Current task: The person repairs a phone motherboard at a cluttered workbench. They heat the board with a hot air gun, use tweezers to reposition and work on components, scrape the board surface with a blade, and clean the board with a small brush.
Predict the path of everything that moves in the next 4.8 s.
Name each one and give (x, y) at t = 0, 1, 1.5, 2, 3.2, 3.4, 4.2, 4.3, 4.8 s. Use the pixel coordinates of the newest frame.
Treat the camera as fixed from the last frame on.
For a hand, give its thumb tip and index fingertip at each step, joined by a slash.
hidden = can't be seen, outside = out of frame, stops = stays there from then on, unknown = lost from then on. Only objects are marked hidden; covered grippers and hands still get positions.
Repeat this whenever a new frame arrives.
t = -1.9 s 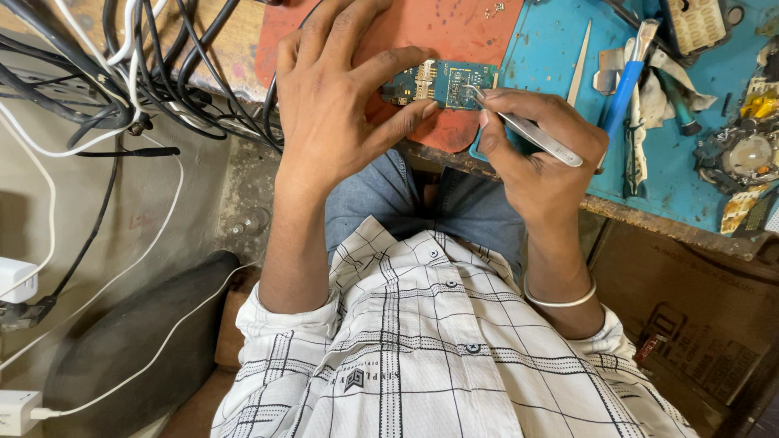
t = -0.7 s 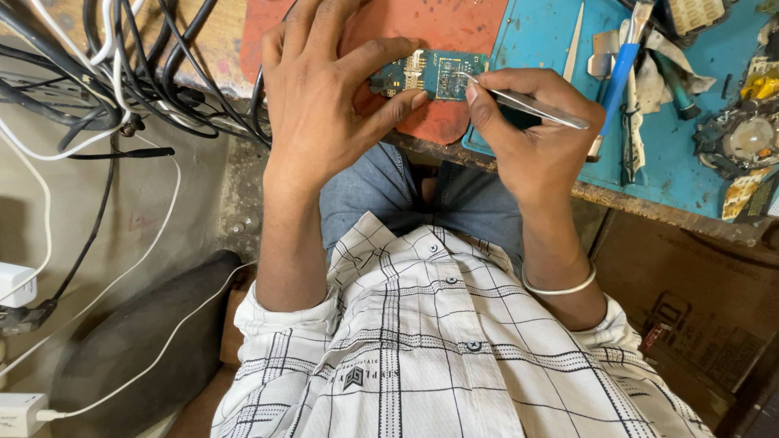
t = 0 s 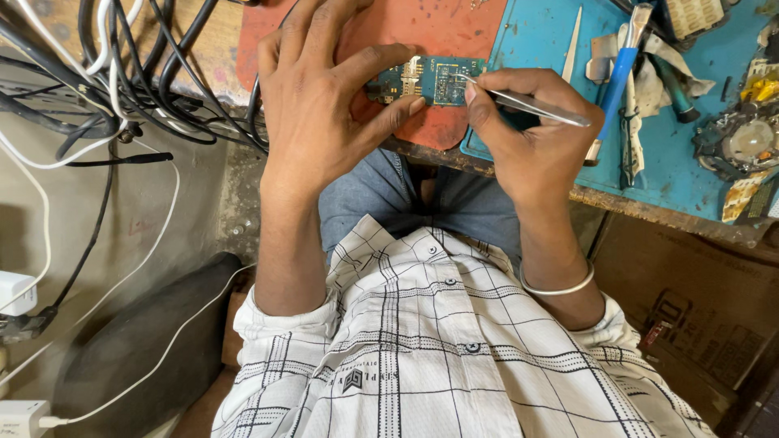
curved metal tweezers: (527, 103) (530, 114) (526, 116) (529, 112) (526, 111) (519, 121) (508, 133) stops
right hand: (474, 93)/(486, 83) (474, 95)/(488, 88) (470, 98)/(486, 90) (470, 98)/(484, 90) (469, 94)/(483, 84) (472, 97)/(481, 88) (462, 106)/(475, 99) stops

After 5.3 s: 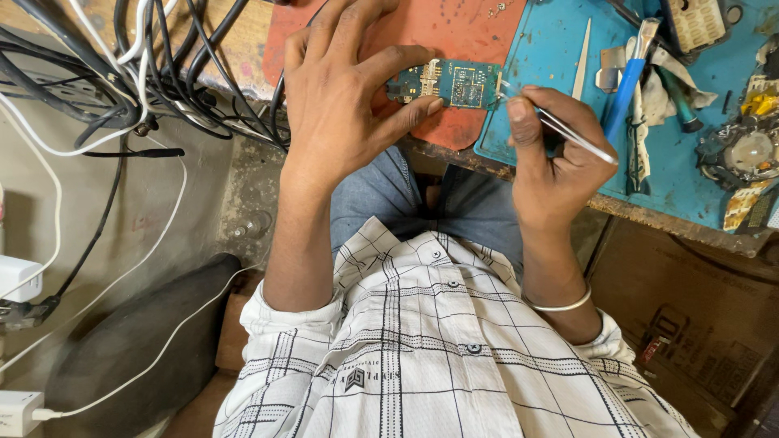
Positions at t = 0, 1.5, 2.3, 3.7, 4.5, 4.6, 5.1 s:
curved metal tweezers: (560, 127) (502, 155) (512, 156) (516, 148) (520, 146) (506, 143) (506, 142)
right hand: (516, 106)/(531, 94) (477, 148)/(486, 126) (494, 139)/(500, 126) (495, 136)/(500, 123) (498, 134)/(504, 115) (489, 134)/(496, 118) (488, 132)/(497, 117)

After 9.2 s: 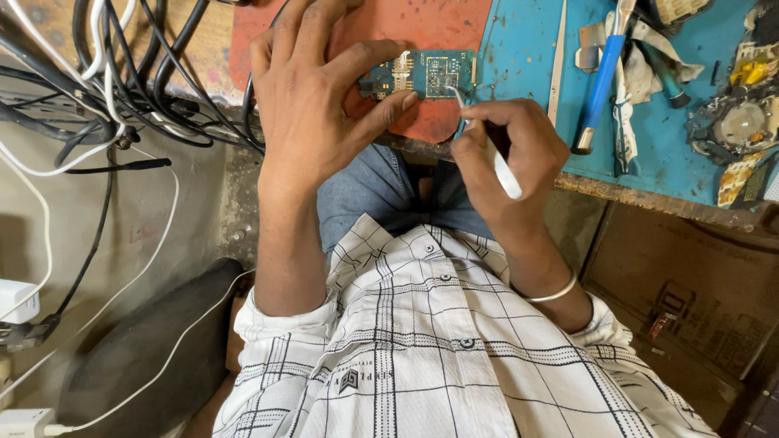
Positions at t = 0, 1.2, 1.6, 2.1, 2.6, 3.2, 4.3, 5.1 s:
curved metal tweezers: (486, 142) (493, 146) (490, 143) (494, 143) (511, 131) (539, 77) (530, 51) (530, 51)
right hand: (471, 126)/(476, 115) (471, 122)/(476, 115) (472, 125)/(479, 112) (471, 125)/(477, 115) (483, 119)/(498, 101) (504, 95)/(523, 84) (527, 49)/outside (612, 135)/(637, 110)

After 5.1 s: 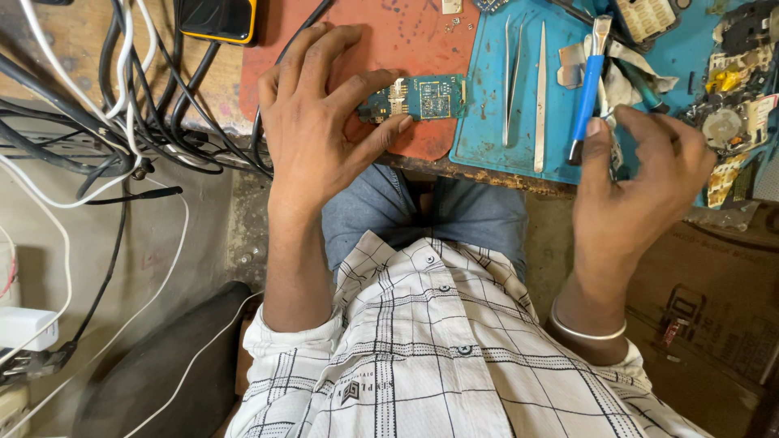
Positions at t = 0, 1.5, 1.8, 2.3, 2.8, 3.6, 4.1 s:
white toothbrush: (610, 122) (486, 174) (453, 166) (441, 160) (472, 170) (477, 176) (483, 170)
right hand: (593, 145)/(614, 122) (488, 188)/(490, 164) (453, 167)/(454, 141) (446, 160)/(445, 134) (470, 170)/(473, 147) (472, 176)/(470, 152) (478, 173)/(479, 153)

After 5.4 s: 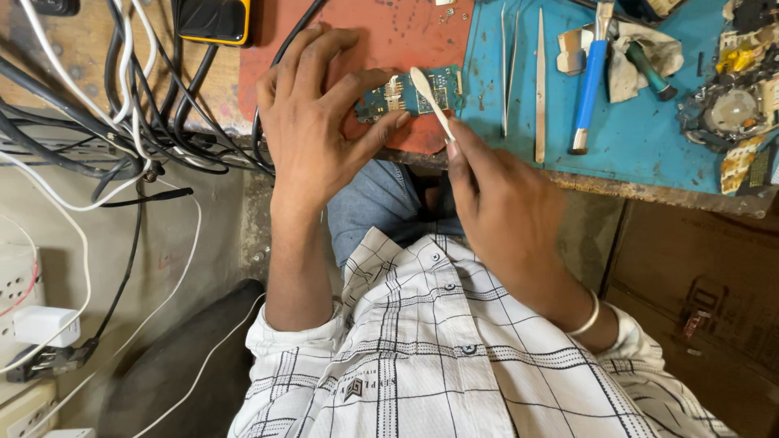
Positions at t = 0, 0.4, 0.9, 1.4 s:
white toothbrush: (455, 144) (443, 124) (444, 132) (453, 162)
right hand: (453, 151)/(454, 121) (441, 150)/(445, 107) (442, 151)/(447, 117) (450, 187)/(456, 144)

